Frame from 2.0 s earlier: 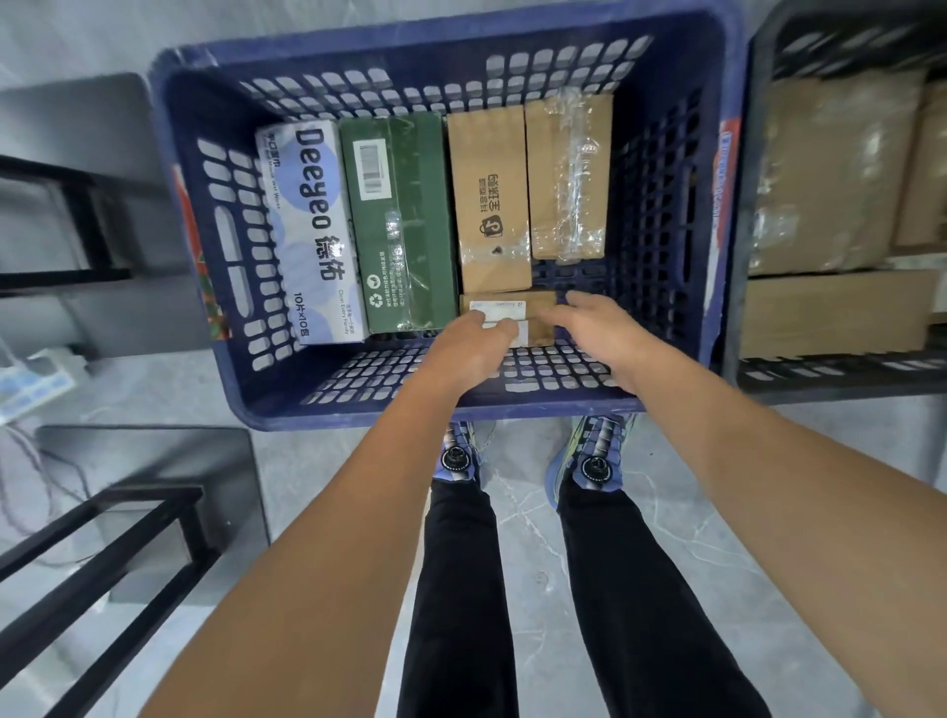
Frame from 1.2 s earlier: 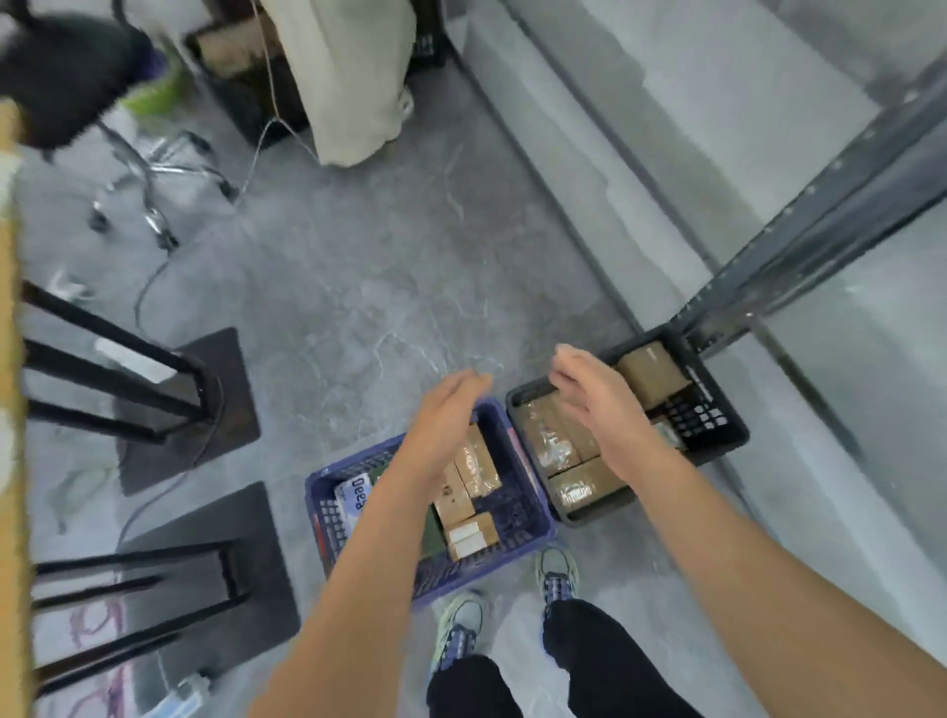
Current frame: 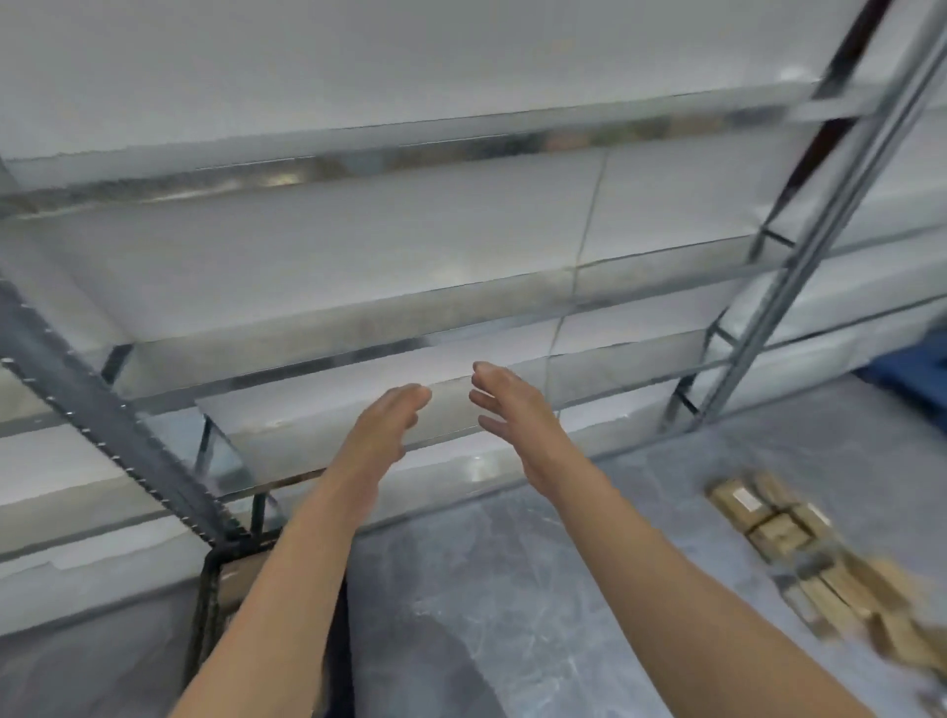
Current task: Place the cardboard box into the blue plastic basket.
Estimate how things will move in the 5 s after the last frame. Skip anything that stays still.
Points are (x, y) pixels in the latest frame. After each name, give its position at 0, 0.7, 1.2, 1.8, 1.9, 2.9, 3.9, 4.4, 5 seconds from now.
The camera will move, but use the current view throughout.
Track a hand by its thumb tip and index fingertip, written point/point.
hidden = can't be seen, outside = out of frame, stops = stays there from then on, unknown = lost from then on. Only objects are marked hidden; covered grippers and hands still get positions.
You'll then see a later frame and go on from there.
cardboard box with torn tape seam: (778, 534) (778, 534) (778, 534) (778, 534) (778, 534) (778, 534) (786, 531) (830, 477) (909, 333)
left hand: (424, 385)/(425, 385) (808, 398)/(805, 405) (840, 378)/(840, 388) (859, 381)/(854, 389) (868, 388)/(862, 396) (837, 452)/(842, 456) (795, 511)/(785, 520) (835, 456)/(836, 464) (903, 316)/(914, 321)
right hand: (478, 367)/(469, 368) (859, 408)/(837, 406) (877, 397)/(861, 400) (910, 411)/(897, 418) (913, 416)/(901, 426) (874, 471)/(864, 478) (822, 521)/(796, 534) (869, 471)/(843, 474) outside/(923, 329)

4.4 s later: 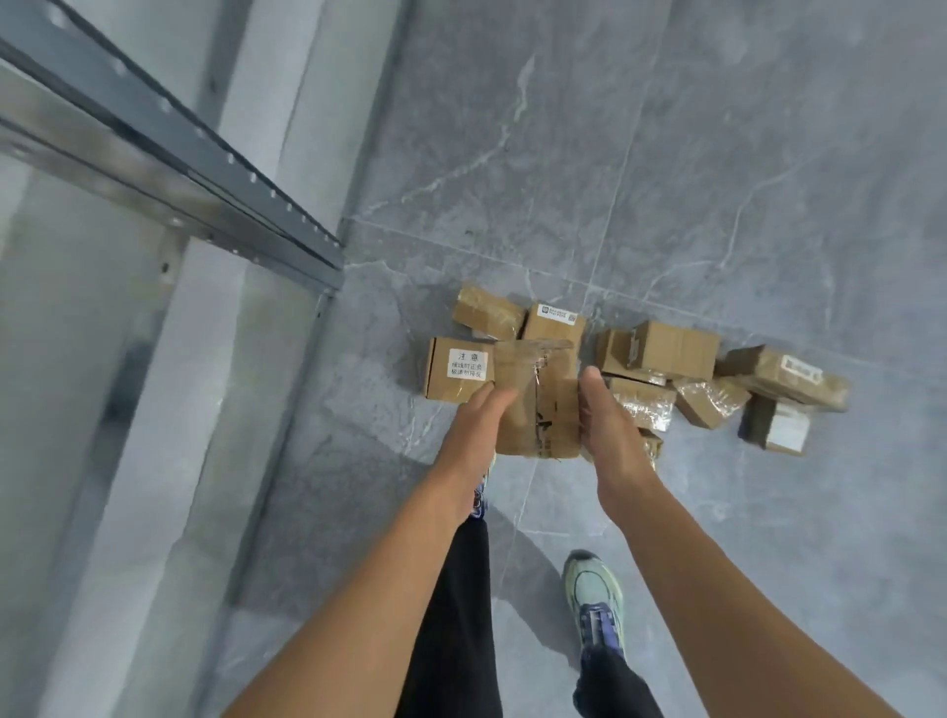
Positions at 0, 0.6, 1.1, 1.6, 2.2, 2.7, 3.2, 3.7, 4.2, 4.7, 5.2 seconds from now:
cardboard box with torn tape seam: (536, 398) hidden hidden hidden hidden hidden hidden hidden outside outside outside

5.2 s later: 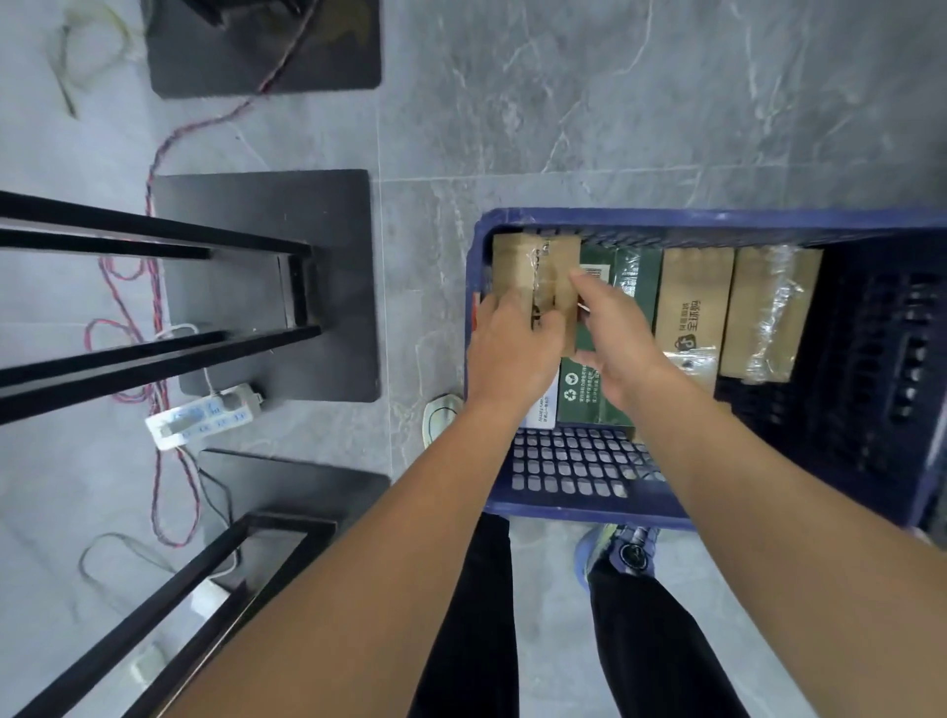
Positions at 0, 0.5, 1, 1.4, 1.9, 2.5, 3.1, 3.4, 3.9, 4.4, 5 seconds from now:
cardboard box with torn tape seam: (536, 289) (530, 281) (530, 286) (515, 258) stops
left hand: (550, 314)/(546, 312) (559, 305)/(545, 294) (564, 305)/(525, 282) (829, 269)/(679, 206) unknown
right hand: (572, 272)/(546, 277) (577, 267)/(548, 277) (614, 263)/(603, 275) outside/(849, 209) unknown

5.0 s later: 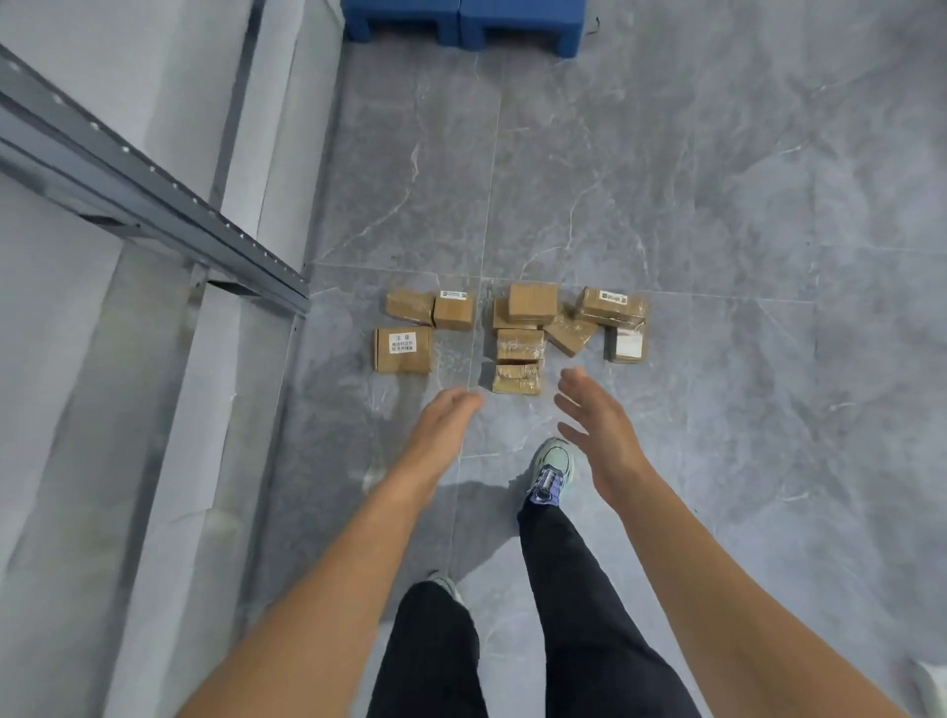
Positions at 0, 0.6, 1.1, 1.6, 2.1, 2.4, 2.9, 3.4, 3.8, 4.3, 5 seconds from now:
cardboard box wrapped in clear tape: (516, 379) (516, 379) (519, 380) (495, 353) (435, 225) (278, 129) outside hidden hidden hidden outside
left hand: (479, 394)/(480, 392) (507, 359)/(503, 366) (506, 363)/(502, 372) (477, 337)/(480, 345) (397, 213)/(407, 220) (192, 136)/(213, 123) unknown
right hand: (572, 373)/(559, 373) (550, 348)/(550, 359) (536, 352)/(533, 369) (515, 326)/(505, 344) (470, 155)/(458, 200) outside/(299, 73) unknown

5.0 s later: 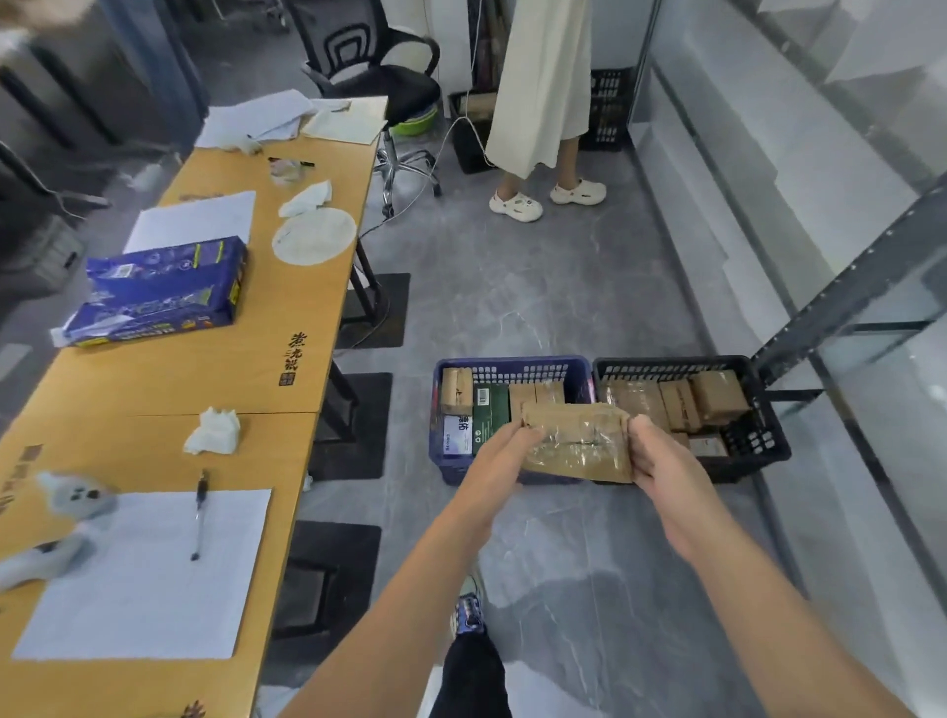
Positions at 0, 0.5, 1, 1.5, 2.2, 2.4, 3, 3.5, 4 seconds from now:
cardboard box wrapped in clear tape: (576, 441) (514, 359) (515, 348) (496, 363) (490, 368) (490, 369) (492, 366) (498, 349) (498, 349)
left hand: (543, 431)/(546, 423) (489, 359)/(494, 358) (501, 341)/(496, 354) (491, 357)/(479, 364) (493, 371)/(480, 374) (494, 371)/(482, 373) (494, 373)/(487, 375) (490, 335)/(490, 339) (524, 237)/(523, 240)
right hand: (636, 424)/(610, 426) (551, 351)/(552, 365) (538, 342)/(536, 354) (513, 359)/(510, 365) (499, 369)/(505, 373) (499, 371)/(510, 371) (503, 368)/(509, 366) (524, 342)/(528, 344) (576, 248)/(578, 249)

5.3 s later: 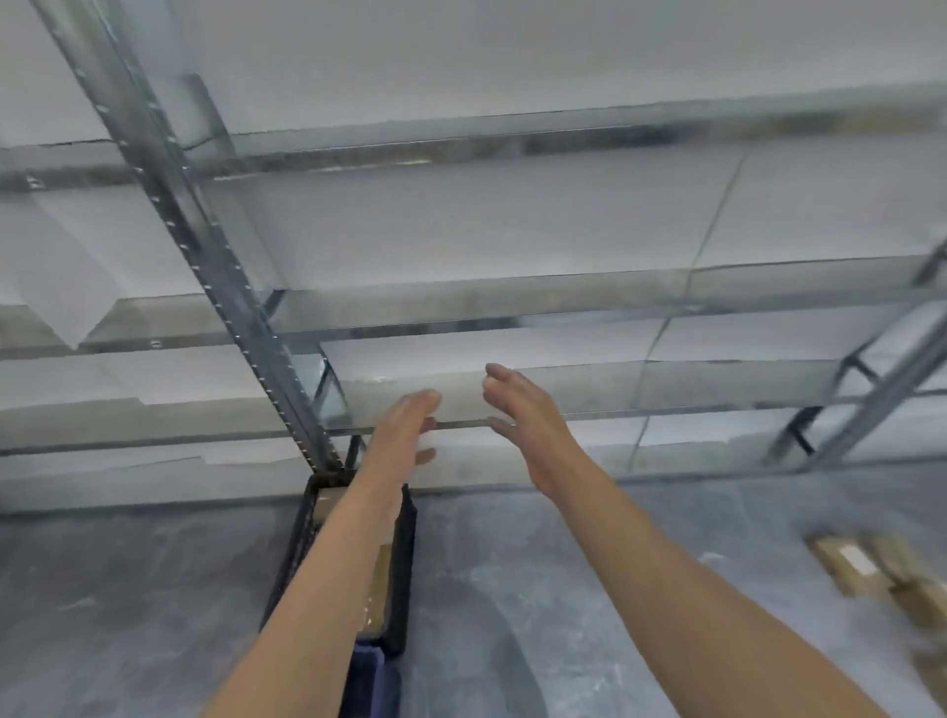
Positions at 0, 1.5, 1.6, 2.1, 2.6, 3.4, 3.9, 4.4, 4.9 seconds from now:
left hand: (435, 390)/(440, 390) outside outside outside outside outside outside outside outside
right hand: (485, 380)/(483, 366) outside outside outside outside outside outside outside outside

